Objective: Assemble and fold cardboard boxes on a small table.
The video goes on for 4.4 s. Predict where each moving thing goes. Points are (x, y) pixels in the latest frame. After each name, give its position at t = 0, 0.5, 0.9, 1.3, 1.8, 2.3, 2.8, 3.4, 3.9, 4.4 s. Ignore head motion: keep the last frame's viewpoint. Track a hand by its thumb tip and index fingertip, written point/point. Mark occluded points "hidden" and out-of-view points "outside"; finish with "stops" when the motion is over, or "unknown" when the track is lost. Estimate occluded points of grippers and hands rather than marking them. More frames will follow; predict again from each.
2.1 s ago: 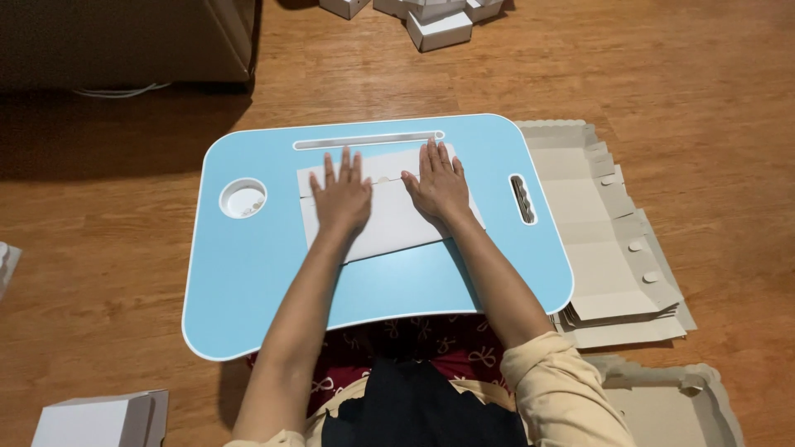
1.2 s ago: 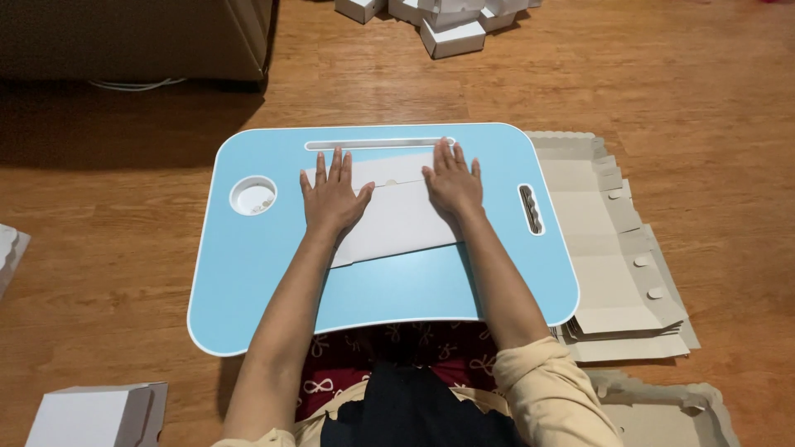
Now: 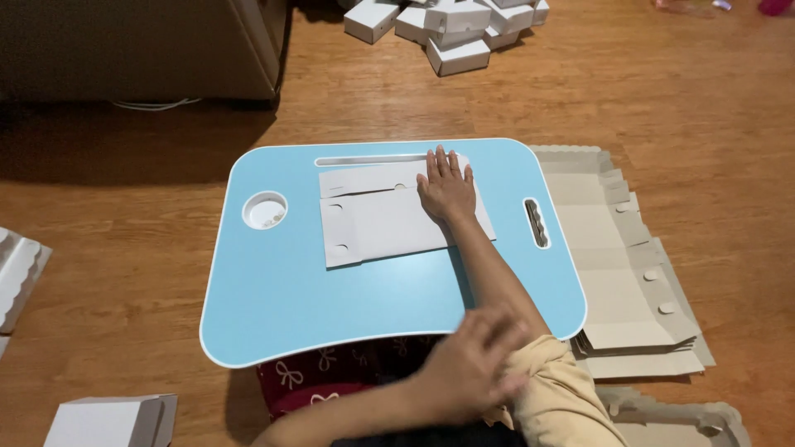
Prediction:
white and tan folding cardboard box: (402, 210) (409, 210) (416, 202) (404, 215) (393, 218) (394, 212) (395, 214) (395, 220) (394, 212) (390, 230)
left hand: (519, 372)/(517, 324) (507, 443)/(507, 419) (509, 446)/outside outside (404, 227)/(392, 193) (385, 216)/(377, 187) (365, 207)/(357, 182) (300, 187)/(303, 183) (315, 187)/(310, 186) (331, 314)/(329, 286)
right hand: (421, 175)/(431, 153) (426, 172)/(435, 149) (435, 164)/(443, 144) (420, 182)/(421, 161) (414, 185)/(420, 167) (383, 199)/(379, 181) (414, 188)/(422, 168) (501, 165)/(498, 175) (476, 182)/(481, 180) (503, 269)/(500, 264)

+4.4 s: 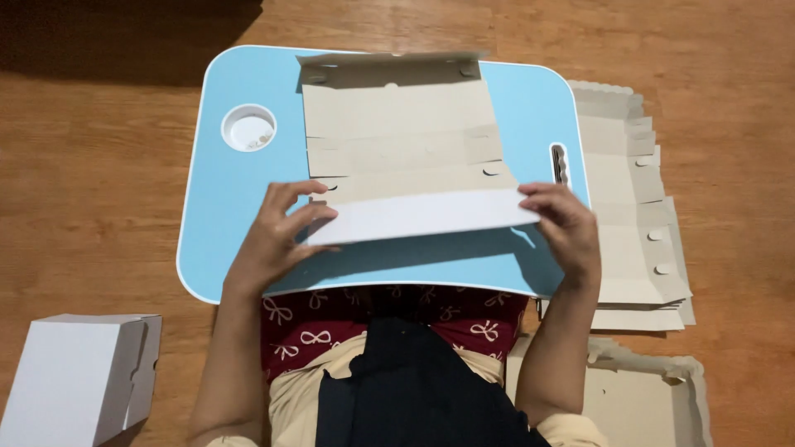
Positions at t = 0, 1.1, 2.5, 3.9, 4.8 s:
white and tan folding cardboard box: (405, 155) (405, 163) (414, 153) (392, 144) (393, 146)
left hand: (334, 242)/(333, 212) (343, 266)/(340, 277) (394, 274)/(418, 250) (411, 270)/(441, 242) (412, 281)/(432, 250)
right hand: (523, 210)/(522, 204) (501, 261)/(494, 269) (430, 271)/(436, 239) (475, 216)/(491, 177) (435, 223)/(438, 210)

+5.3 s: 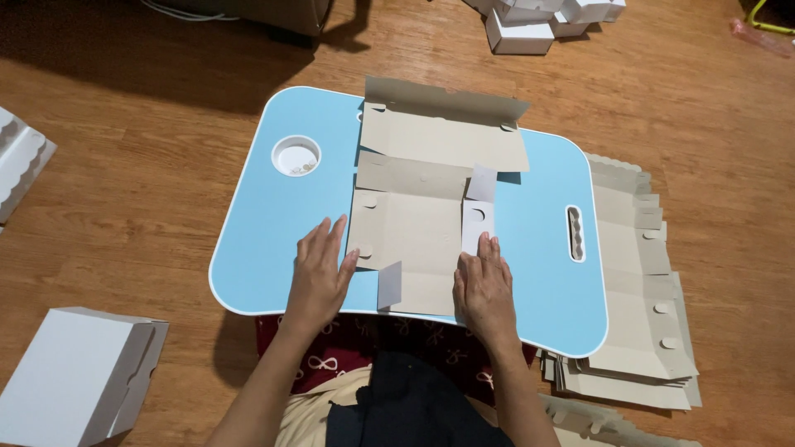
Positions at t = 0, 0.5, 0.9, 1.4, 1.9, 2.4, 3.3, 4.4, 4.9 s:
white and tan folding cardboard box: (430, 196) (432, 196) (441, 195) (442, 194) (438, 197) (436, 204) (434, 223) (426, 237) (424, 236)
left hand: (357, 252)/(345, 218) (383, 257)/(371, 214) (431, 280)/(412, 233) (439, 286)/(416, 244) (428, 263)/(415, 230) (445, 290)/(456, 252) (437, 293)/(446, 254) (414, 176)/(400, 163) (420, 184)/(402, 174)
right hand: (456, 273)/(462, 259) (456, 273)/(461, 260) (454, 273)/(460, 259) (453, 275)/(459, 259) (448, 274)/(455, 261) (445, 282)/(438, 270) (504, 183)/(522, 156) (440, 180)/(458, 164) (425, 186)/(449, 171)

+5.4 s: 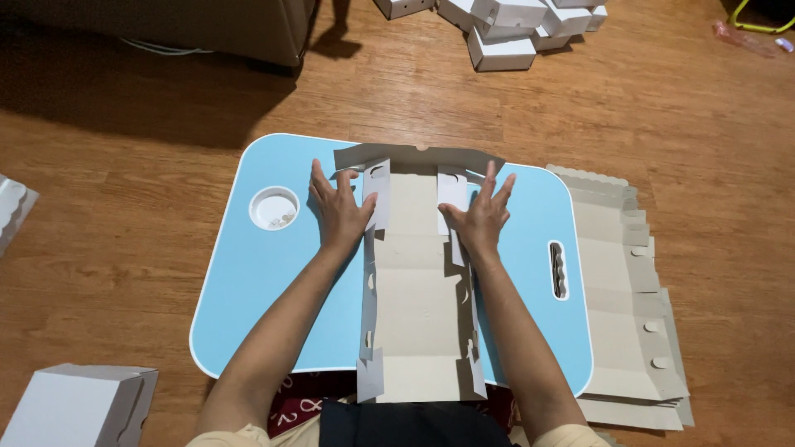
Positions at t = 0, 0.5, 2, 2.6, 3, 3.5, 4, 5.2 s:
white and tan folding cardboard box: (417, 263) (416, 265) (411, 276) (412, 276) (411, 275) (409, 275) (407, 273) (397, 271)
left hand: (372, 198)/(353, 178) (374, 197)/(367, 166) (383, 165)/(359, 130) (385, 175)/(377, 159) (374, 164)/(363, 150) (376, 174)/(357, 180) (372, 169)/(350, 159) (351, 157)/(339, 145)
right hand: (438, 209)/(491, 162) (434, 204)/(492, 152) (452, 167)/(457, 162) (464, 160)/(468, 165) (462, 159)/(465, 164) (459, 160)/(461, 163) (415, 185)/(418, 164) (452, 162)/(447, 149)

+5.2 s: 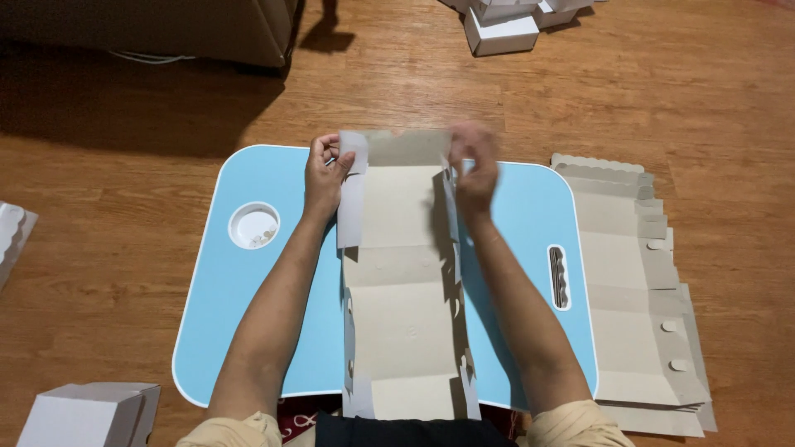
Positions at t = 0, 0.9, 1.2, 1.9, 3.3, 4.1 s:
white and tan folding cardboard box: (401, 267) (409, 265) (409, 265) (423, 257) (424, 232) (421, 202)
left hand: (351, 150)/(338, 138) (337, 172)/(321, 150) (335, 383)/(324, 342) (378, 381)/(374, 361) (364, 311)/(364, 288) (453, 313)/(458, 286)
right hand: (454, 151)/(448, 138) (472, 168)/(492, 141) (516, 322)/(522, 279) (465, 389)/(460, 356) (476, 309)/(485, 308) (476, 291)/(484, 269)

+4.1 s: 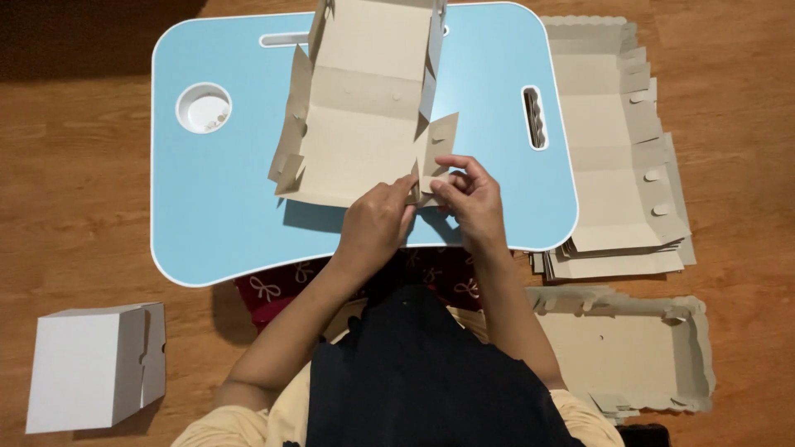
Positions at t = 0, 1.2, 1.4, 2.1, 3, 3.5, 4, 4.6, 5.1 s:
white and tan folding cardboard box: (365, 99) (363, 96) (372, 99) (404, 110) (412, 100) (409, 101) (409, 101) (405, 108) (393, 113)
left hand: (411, 207)/(411, 178) (422, 209)/(436, 188) (425, 219)/(448, 198) (354, 186)/(354, 182) (383, 174)/(380, 157) (385, 173)/(383, 156) (387, 175)/(384, 156) (375, 179)/(365, 165) (346, 199)/(325, 163)
right hand: (433, 183)/(440, 160) (439, 179)/(435, 182) (451, 180)/(448, 175) (351, 220)/(351, 196) (409, 205)/(414, 154) (409, 204)/(409, 170) (401, 207)/(398, 174) (373, 215)/(368, 201) (347, 222)/(342, 224)

